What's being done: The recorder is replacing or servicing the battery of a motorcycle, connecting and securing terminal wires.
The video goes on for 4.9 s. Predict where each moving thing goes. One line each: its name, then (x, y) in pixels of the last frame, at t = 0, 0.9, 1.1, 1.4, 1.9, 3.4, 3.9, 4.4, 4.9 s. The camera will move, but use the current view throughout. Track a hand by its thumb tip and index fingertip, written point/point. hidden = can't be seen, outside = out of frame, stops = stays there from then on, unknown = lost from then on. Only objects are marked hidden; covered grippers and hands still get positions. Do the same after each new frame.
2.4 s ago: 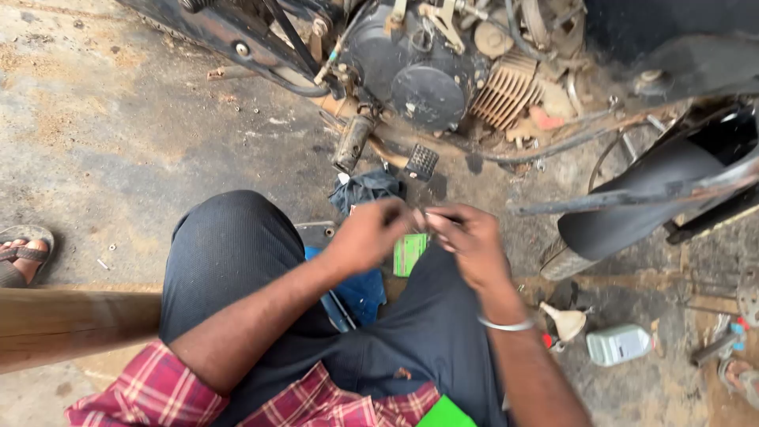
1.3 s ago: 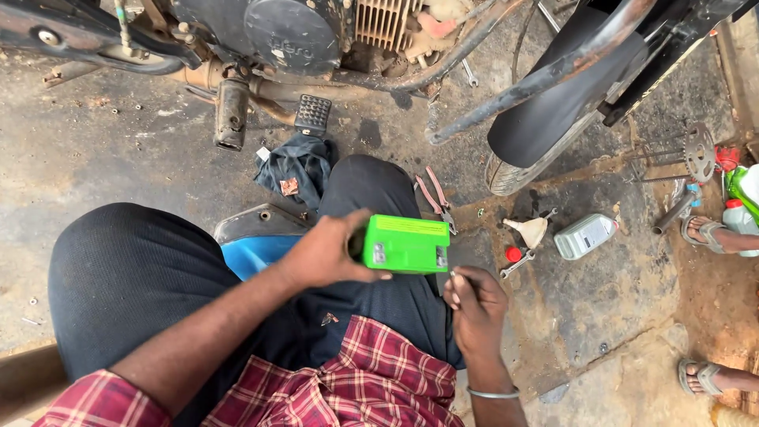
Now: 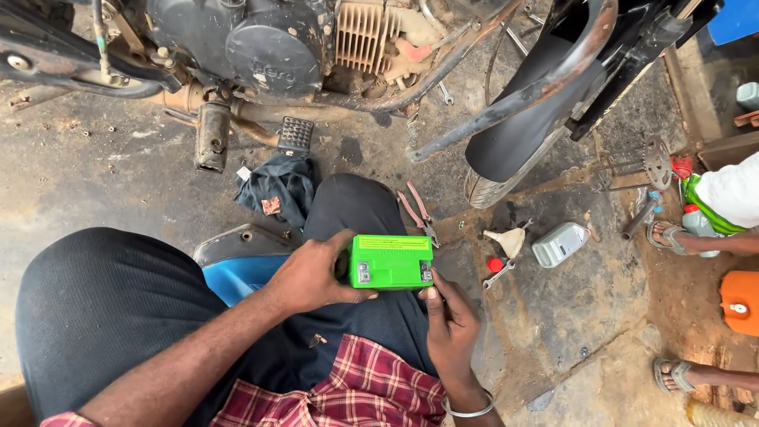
bright green Amaron battery: (391, 262) (384, 267) (379, 266) (366, 271) (394, 287) (397, 286) (399, 268) (401, 274) (395, 274)
left hand: (369, 301)/(357, 241) (341, 254)/(362, 246) (332, 252)/(346, 241) (331, 206)/(346, 190) (386, 238)/(408, 230) (388, 256)/(409, 251) (400, 287)/(399, 275) (376, 305)/(366, 297) (365, 307)/(366, 292)
right hand: (430, 291)/(430, 270) (388, 258)/(397, 232) (386, 255)/(397, 234) (374, 274)/(372, 259) (394, 275)/(394, 260) (406, 287)/(413, 276) (411, 282)/(417, 271) (432, 276)/(429, 270) (408, 280)/(411, 271)

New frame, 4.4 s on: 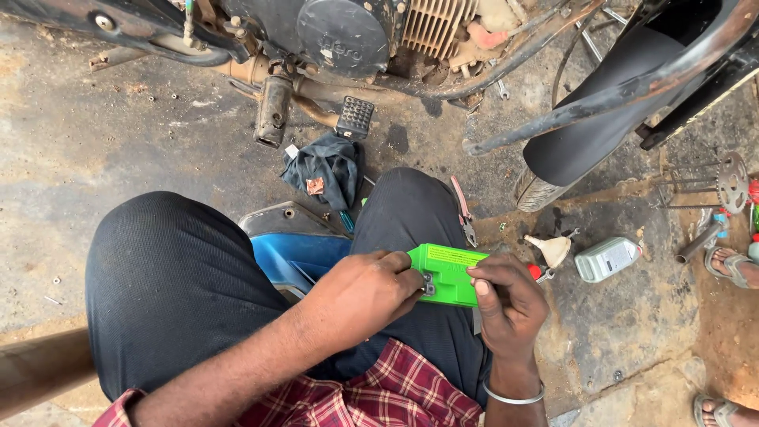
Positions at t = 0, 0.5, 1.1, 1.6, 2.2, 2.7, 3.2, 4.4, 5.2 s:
bright green Amaron battery: (448, 274) (442, 272) (447, 275) (450, 282) (447, 273) (449, 274) (429, 228) (268, 35) outside
left hand: (418, 302)/(408, 292) (406, 302)/(408, 286) (423, 308)/(424, 284) (426, 332)/(418, 239) (414, 312)/(411, 240) (425, 315)/(409, 244) (395, 292)/(377, 205) (328, 105)/(164, 24) outside
right hand: (478, 279)/(475, 271) (453, 279)/(457, 271) (471, 273)/(470, 265) (539, 298)/(532, 287) (421, 315)/(427, 295) (463, 326)/(485, 244) (435, 264)/(457, 216) (334, 115)/(331, 59) (378, 149)/(381, 120)

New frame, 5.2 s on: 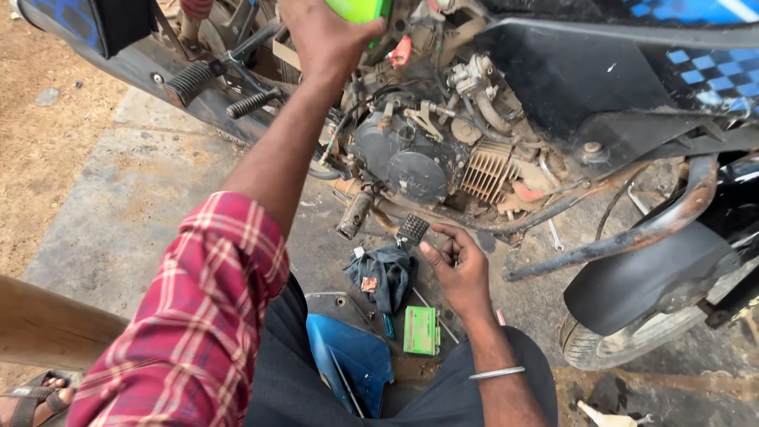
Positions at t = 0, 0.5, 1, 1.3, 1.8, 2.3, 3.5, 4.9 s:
bright green Amaron battery: (358, 9) outside outside (366, 9) (361, 4) (357, 9) (338, 1) (338, 1)
left hand: (380, 18)/outside (374, 17)/outside (392, 40)/outside (386, 33)/outside (384, 38)/outside (384, 42)/outside (395, 201)/(394, 193) (405, 225)/(398, 223)
right hand: (423, 248)/(433, 228) (419, 251)/(429, 231) (409, 253)/(421, 232) (407, 253)/(416, 236) (405, 255)/(412, 237) (419, 255)/(437, 235) (561, 283)/(567, 272) (447, 223)/(443, 217)

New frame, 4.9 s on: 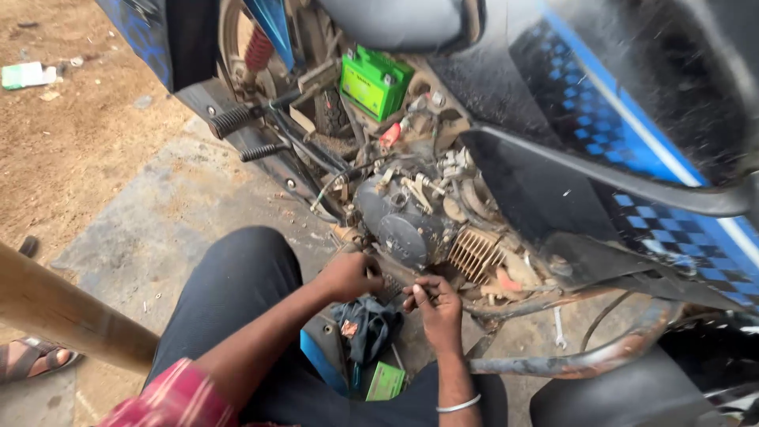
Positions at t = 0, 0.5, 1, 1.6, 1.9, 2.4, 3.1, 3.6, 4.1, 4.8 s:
battery cable with red terminal cap: (390, 135) (390, 135) (390, 135) (390, 135) (383, 141) (384, 108) (398, 96) (407, 89) (406, 110) (421, 83)
small metal terminal bolt: (407, 291) (406, 285) (387, 283) (352, 232) (365, 235) (367, 241) (364, 241) (363, 240) (355, 235) hidden
left hand: (380, 279)/(377, 275) (394, 293)/(396, 277) (374, 284)/(379, 281) (342, 231)/(349, 234) (358, 237)/(365, 239) (358, 244)/(365, 247) (354, 243)/(364, 248) (353, 243)/(362, 248) (343, 238)/(357, 241) (339, 232)/(348, 240)
right hand: (418, 288)/(417, 282) (413, 293)/(414, 289) (399, 291)/(402, 281) (360, 237)/(362, 225) (371, 151)/(369, 128) (372, 88)/(378, 80) (387, 100)/(394, 86) (400, 86)/(409, 82) (400, 118)/(404, 104) (418, 84)/(423, 75)

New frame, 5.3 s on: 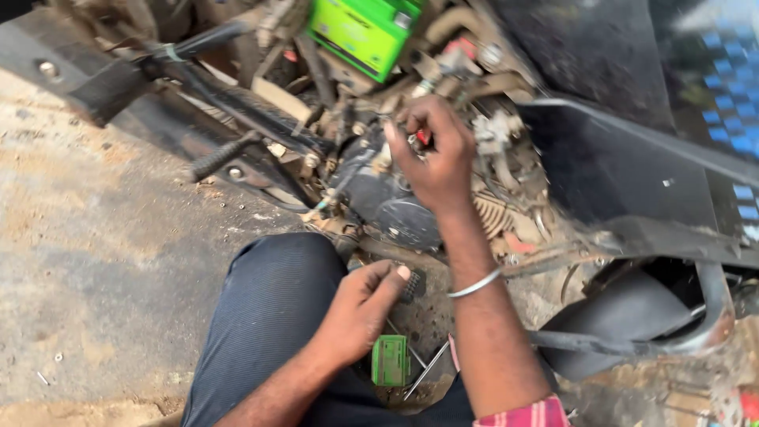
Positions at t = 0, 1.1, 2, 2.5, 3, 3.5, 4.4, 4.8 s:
bright green Amaron battery: (363, 30) (373, 36) outside stops
battery cable with red terminal cap: (423, 136) (423, 136) (423, 136) (423, 136) (423, 136) (418, 92) (410, 21) (417, 20)
left hand: (406, 273)/(394, 300) (420, 297)/(396, 325) unknown
right hand: (393, 125)/(412, 125) (400, 85)/(421, 27) (400, 290)/(403, 269) (403, 268)/(405, 264) (384, 264)/(386, 258) (409, 93)/(399, 69) (402, 7)/outside (400, 19)/outside

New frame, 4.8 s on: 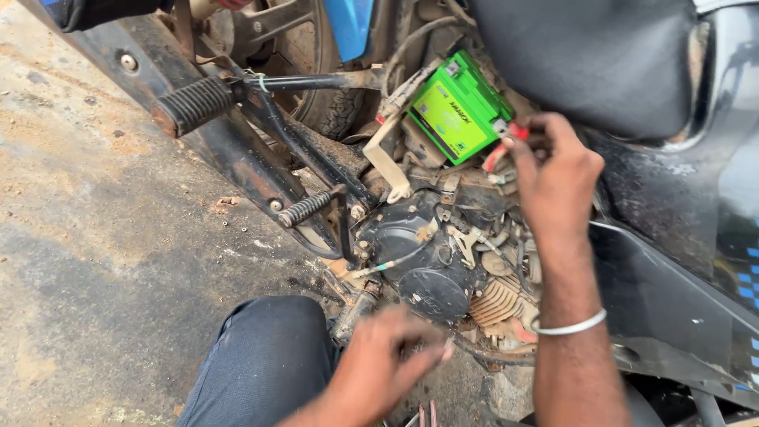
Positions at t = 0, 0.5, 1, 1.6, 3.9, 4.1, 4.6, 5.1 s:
bright green Amaron battery: (460, 108) (460, 108) (460, 108) (460, 108) hidden (507, 133) (486, 111) (486, 111)
battery cable with red terminal cap: (514, 134) (513, 131) (515, 127) (513, 125) (538, 139) stops
blue-handled screwdriver: hidden hidden hidden hidden (419, 423) (503, 396) (459, 269) (496, 190)
left hand: (443, 353)/(440, 343) (493, 135)/(495, 128) (491, 130)/(491, 127) (496, 144)/(494, 134) unknown
right hand: (512, 139)/(522, 123) (512, 137)/(524, 134) (513, 137)/(523, 134) (513, 136)/(522, 133) outside/(422, 416) (514, 406)/(522, 396) (450, 295)/(433, 272) (469, 208)/(455, 195)

